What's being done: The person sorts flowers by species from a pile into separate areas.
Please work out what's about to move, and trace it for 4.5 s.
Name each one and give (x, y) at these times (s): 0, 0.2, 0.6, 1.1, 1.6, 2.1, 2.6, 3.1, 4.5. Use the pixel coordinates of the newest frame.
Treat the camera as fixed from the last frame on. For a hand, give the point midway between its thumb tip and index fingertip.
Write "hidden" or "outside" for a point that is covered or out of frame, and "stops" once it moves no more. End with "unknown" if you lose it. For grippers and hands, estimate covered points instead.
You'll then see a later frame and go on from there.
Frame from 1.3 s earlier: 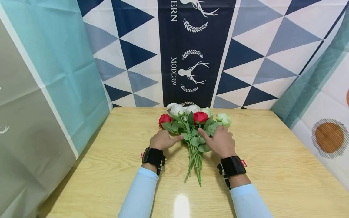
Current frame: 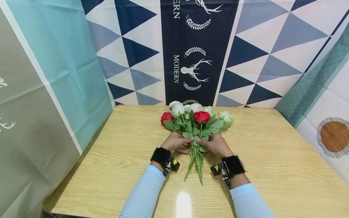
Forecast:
bunch of artificial roses: (194, 129) (194, 129) (194, 129) (190, 129) (181, 127) (173, 125) (170, 124) (170, 124) (148, 123)
left hand: (198, 141) (199, 142) (201, 143) (197, 143) (189, 141) (182, 136) (181, 139) (179, 139) (157, 135)
right hand: (209, 138) (205, 140) (204, 141) (200, 142) (192, 141) (185, 142) (183, 142) (181, 141) (198, 138)

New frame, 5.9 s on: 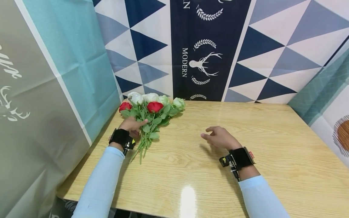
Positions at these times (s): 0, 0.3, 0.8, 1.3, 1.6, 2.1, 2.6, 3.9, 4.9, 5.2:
red rose: (152, 119) (152, 118) (152, 118) (153, 117) (153, 116) (155, 105) (162, 92) (198, 103) stops
left hand: (147, 120) (147, 120) (158, 125) (158, 124) (158, 120) (161, 107) (170, 94) (203, 99) (203, 107) (203, 105)
right hand: (209, 132) (210, 131) (206, 130) (206, 131) (205, 132) (205, 132) (204, 126) (203, 113) stops

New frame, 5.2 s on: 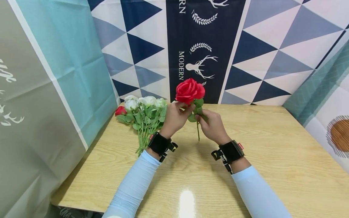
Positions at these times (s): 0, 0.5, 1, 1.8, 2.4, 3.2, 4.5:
red rose: (195, 108) (199, 115) (196, 135) (193, 143) (193, 147) stops
pale green rose: (166, 117) (166, 117) (166, 117) (166, 117) (165, 116) (163, 109) (161, 97)
left hand: (199, 107) (181, 108) (162, 111) (161, 125) (163, 128) (161, 120) (163, 112)
right hand: (200, 115) (209, 125) (206, 140) (201, 141) (201, 141) (203, 138) (202, 140)

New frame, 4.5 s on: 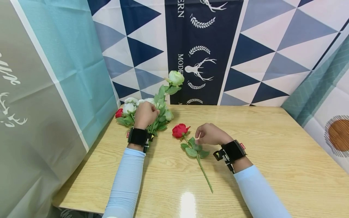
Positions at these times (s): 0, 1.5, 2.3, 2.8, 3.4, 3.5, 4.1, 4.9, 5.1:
pale green rose: (161, 99) (203, 101) (198, 103) (200, 91) (189, 82) (189, 85) (209, 76) (262, 85) (271, 95)
left hand: (163, 114) (193, 114) (187, 108) (193, 108) (198, 108) (198, 108) (178, 102) (156, 117) (149, 117)
right hand: (202, 141) (211, 103) (203, 107) (201, 109) (196, 114) (196, 115) (224, 103) (277, 107) (284, 115)

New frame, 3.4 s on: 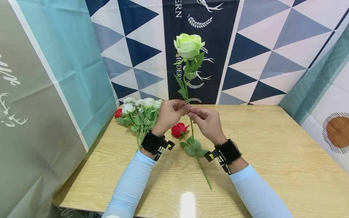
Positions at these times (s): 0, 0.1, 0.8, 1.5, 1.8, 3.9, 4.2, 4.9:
pale green rose: (187, 81) (187, 83) (205, 74) (257, 82) (267, 92) hidden (266, 125) (266, 125)
white rose: (131, 119) (131, 119) (131, 119) (131, 119) (131, 119) (130, 114) (130, 111) (143, 97)
left hand: (196, 106) (196, 107) (177, 101) (155, 117) (148, 117) (139, 123) (139, 119) (154, 102)
right hand: (194, 113) (194, 114) (222, 102) (274, 104) (281, 112) unknown

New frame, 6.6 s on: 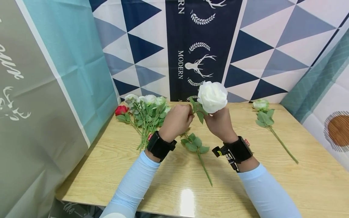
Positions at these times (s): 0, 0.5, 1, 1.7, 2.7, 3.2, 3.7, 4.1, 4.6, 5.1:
white rose: (201, 109) (198, 115) (195, 102) (178, 95) (185, 96) (208, 85) (234, 94) (242, 106) (243, 116) (243, 119)
left hand: (197, 117) (189, 119) (195, 118) (189, 105) (194, 105) (170, 94) (154, 97) (151, 99) (152, 106) (152, 112)
right hand: (207, 106) (203, 110) (202, 109) (192, 116) (197, 117) (219, 104) (248, 112) (256, 120) (256, 127) (255, 130)

